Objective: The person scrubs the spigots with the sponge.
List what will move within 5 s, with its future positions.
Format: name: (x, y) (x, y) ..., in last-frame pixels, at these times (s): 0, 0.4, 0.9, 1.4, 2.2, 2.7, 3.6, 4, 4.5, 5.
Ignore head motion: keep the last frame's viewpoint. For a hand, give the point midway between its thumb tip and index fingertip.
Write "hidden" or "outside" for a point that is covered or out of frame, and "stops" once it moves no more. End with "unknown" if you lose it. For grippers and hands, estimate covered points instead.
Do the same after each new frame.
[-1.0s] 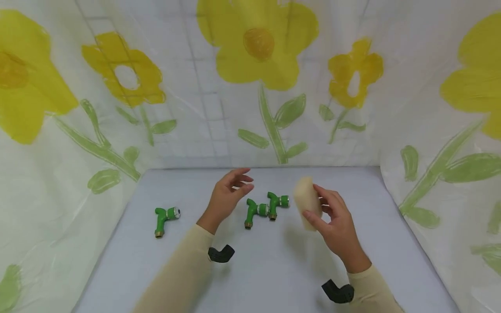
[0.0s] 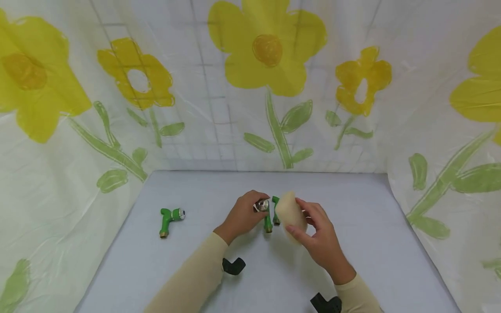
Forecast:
beige sponge: (290, 217) (280, 220) (278, 222) (274, 229) (274, 226) (272, 226) (281, 214) (285, 210) (285, 211) (281, 214)
green spigot: (266, 215) (266, 216) (264, 223) (262, 225) (259, 223) (256, 216) (263, 222) stops
left hand: (266, 206) (264, 209) (260, 214) (261, 216) (256, 214) stops
right hand: (289, 214) (277, 222) (275, 223) (273, 228) (270, 227) (269, 228) (276, 217) (278, 214) (278, 213) (276, 217)

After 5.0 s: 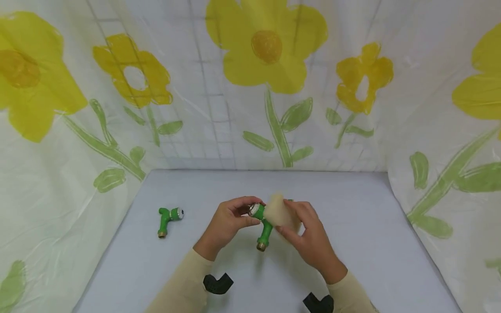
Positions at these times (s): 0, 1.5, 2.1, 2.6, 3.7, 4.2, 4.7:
beige sponge: (280, 214) (265, 230) (270, 220) (267, 220) (266, 223) (271, 216) (280, 208)
green spigot: (264, 222) (257, 204) (253, 202) (249, 204) (252, 203) (255, 208) (259, 210)
left hand: (257, 211) (249, 202) stops
right hand: (275, 217) (265, 227) (269, 219) (266, 221) (266, 220) (271, 214) (275, 209)

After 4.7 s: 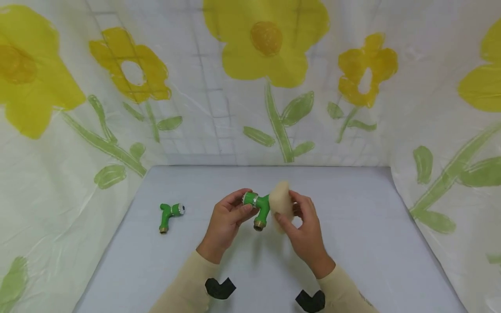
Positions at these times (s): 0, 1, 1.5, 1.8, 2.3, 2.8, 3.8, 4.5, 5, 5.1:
beige sponge: (281, 204) (278, 202) (279, 202) (269, 207) (255, 218) (259, 215) (273, 204) (270, 203) (280, 205) (286, 201)
green spigot: (260, 206) (259, 206) (257, 208) (250, 205) (262, 196) (261, 196) (255, 194) (255, 192) (262, 200) (263, 201)
left hand: (248, 198) (250, 201) (256, 206) (258, 207) (260, 211) (260, 213) (259, 210) (263, 215) stops
right hand: (276, 205) (275, 204) (276, 204) (271, 208) (263, 213) (264, 212) (276, 203) (275, 203) (285, 204) (289, 201)

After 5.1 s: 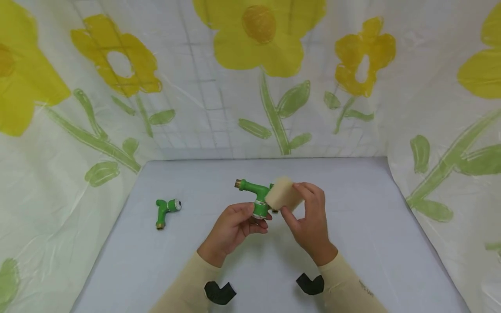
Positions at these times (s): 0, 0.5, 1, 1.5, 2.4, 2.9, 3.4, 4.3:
beige sponge: (283, 196) (290, 190) (277, 198) (274, 200) (280, 191) (276, 190) (268, 197) (268, 207)
green spigot: (259, 196) (259, 198) (257, 193) (258, 196) (259, 206) (256, 207) (257, 211) (255, 205)
left hand: (257, 210) (255, 211) (254, 208) (257, 201) (259, 214) (257, 215) (258, 215) (244, 196)
right hand: (286, 196) (290, 192) (281, 197) (273, 202) (278, 195) (275, 194) (274, 197) (265, 204)

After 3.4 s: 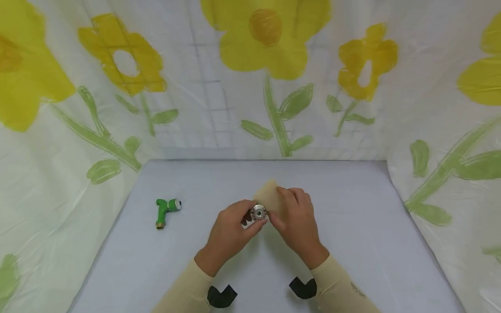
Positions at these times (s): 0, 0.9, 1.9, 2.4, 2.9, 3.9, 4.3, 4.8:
beige sponge: (269, 197) (270, 207) (272, 203) (275, 199) (276, 201) (279, 203) (274, 209) (277, 204)
green spigot: (258, 211) (256, 206) (251, 204) (257, 209) (259, 216) (256, 208) (251, 200) (255, 204)
left hand: (260, 215) (246, 197) (254, 210) (257, 215) (261, 217) (260, 214) (256, 210) (254, 204)
right hand: (276, 197) (267, 204) (272, 204) stops

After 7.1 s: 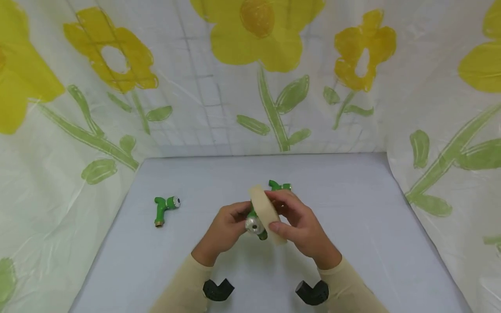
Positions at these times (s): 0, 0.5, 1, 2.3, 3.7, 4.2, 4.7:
beige sponge: (266, 214) (262, 214) (266, 216) (272, 200) (255, 211) (258, 205) (265, 198)
green spigot: (254, 223) (245, 215) (251, 214) (250, 200) (236, 195) (239, 200) (242, 202)
left hand: (255, 213) (254, 217) (255, 216) (250, 205) (239, 205) (241, 204) (243, 206)
right hand: (264, 211) (259, 210) (263, 208) (272, 201) (259, 209) (260, 206) (262, 202)

